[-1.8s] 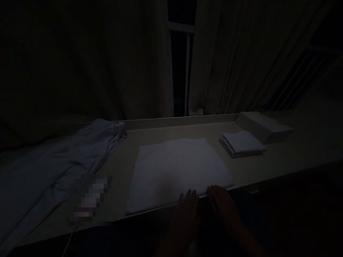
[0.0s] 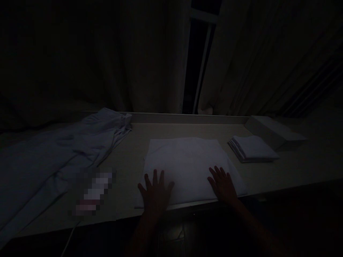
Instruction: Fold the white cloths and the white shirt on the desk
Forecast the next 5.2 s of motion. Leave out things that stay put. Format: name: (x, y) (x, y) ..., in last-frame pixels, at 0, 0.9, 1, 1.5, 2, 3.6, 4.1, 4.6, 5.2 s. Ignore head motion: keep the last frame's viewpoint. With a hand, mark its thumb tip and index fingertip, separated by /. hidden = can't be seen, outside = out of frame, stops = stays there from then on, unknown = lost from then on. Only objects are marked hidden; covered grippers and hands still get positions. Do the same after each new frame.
left hand: (171, 183)/(162, 171) (167, 182)/(155, 171) (169, 182)/(158, 171) (199, 209)/(198, 189) (199, 209)/(202, 193) (196, 208)/(202, 194) (197, 209)/(203, 193) (197, 209)/(203, 193) (199, 205)/(200, 189)

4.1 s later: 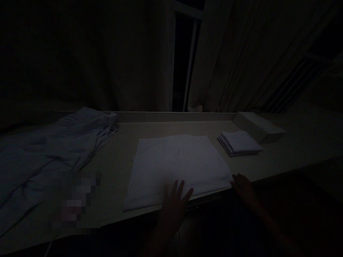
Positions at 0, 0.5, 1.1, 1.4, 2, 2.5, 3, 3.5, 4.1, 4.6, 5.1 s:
left hand: (188, 206)/(193, 189) (188, 206)/(193, 189) (190, 201)/(191, 186) (184, 194)/(184, 179) (187, 197)/(182, 179) (187, 197)/(182, 180) (186, 197)/(182, 180) (186, 197)/(182, 180) (141, 167)/(135, 164) (136, 159)/(136, 157) unknown
right hand: (234, 182)/(234, 176) (234, 182)/(233, 176) (222, 184)/(220, 173) (185, 190)/(183, 176) (174, 167)/(176, 156) (171, 154)/(175, 146) (169, 147)/(173, 140) (170, 147)/(174, 141) (174, 148)/(179, 142) stops

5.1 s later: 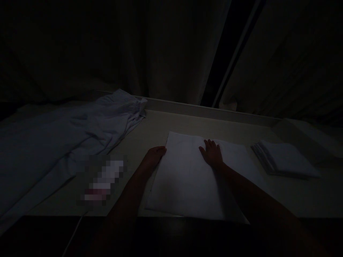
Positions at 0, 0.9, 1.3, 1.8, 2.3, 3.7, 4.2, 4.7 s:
right hand: (201, 147)/(206, 140) (201, 147)/(206, 140) (201, 147)/(205, 140) (193, 146)/(195, 138) (162, 161)/(162, 151) unknown

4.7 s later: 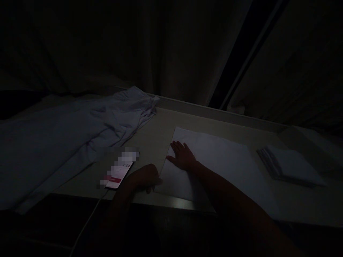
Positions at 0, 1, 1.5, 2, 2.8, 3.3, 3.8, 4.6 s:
left hand: (162, 182)/(154, 189) (167, 157)/(164, 161) (167, 160)/(162, 168) (160, 183)/(156, 181) (162, 173)/(158, 182) (162, 173)/(157, 178) (161, 173)/(157, 179) (159, 176)/(154, 180)
right hand: (168, 158)/(171, 144) (177, 150)/(175, 143) (170, 159)/(168, 150) stops

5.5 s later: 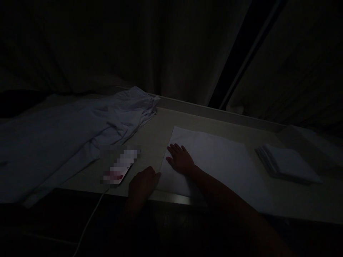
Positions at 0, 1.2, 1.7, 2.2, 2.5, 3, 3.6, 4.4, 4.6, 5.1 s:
left hand: (159, 173)/(154, 177) (182, 175)/(172, 160) (183, 176)/(172, 160) (183, 175)/(172, 160) (184, 176)/(170, 161) (178, 177)/(178, 162) (183, 177)/(170, 161) (184, 177)/(169, 162) (184, 177)/(170, 162) (182, 175)/(174, 161)

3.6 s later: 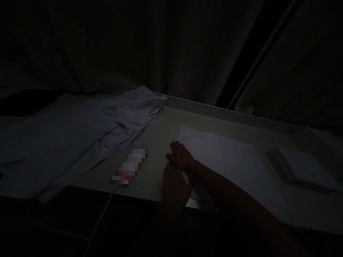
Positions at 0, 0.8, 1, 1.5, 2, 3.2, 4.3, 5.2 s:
left hand: (192, 179)/(178, 162) (192, 179)/(177, 163) (192, 179)/(178, 163) (191, 177)/(182, 162) (182, 178)/(181, 163) (189, 177)/(183, 162) (179, 178)/(180, 165) (185, 174)/(183, 161)
right hand: (168, 155)/(171, 144) (170, 137)/(175, 129) (171, 135)/(175, 127) (160, 156)/(163, 141) (186, 178)/(186, 165) (241, 199)/(243, 182) (264, 170)/(264, 170) (262, 166)/(257, 165)

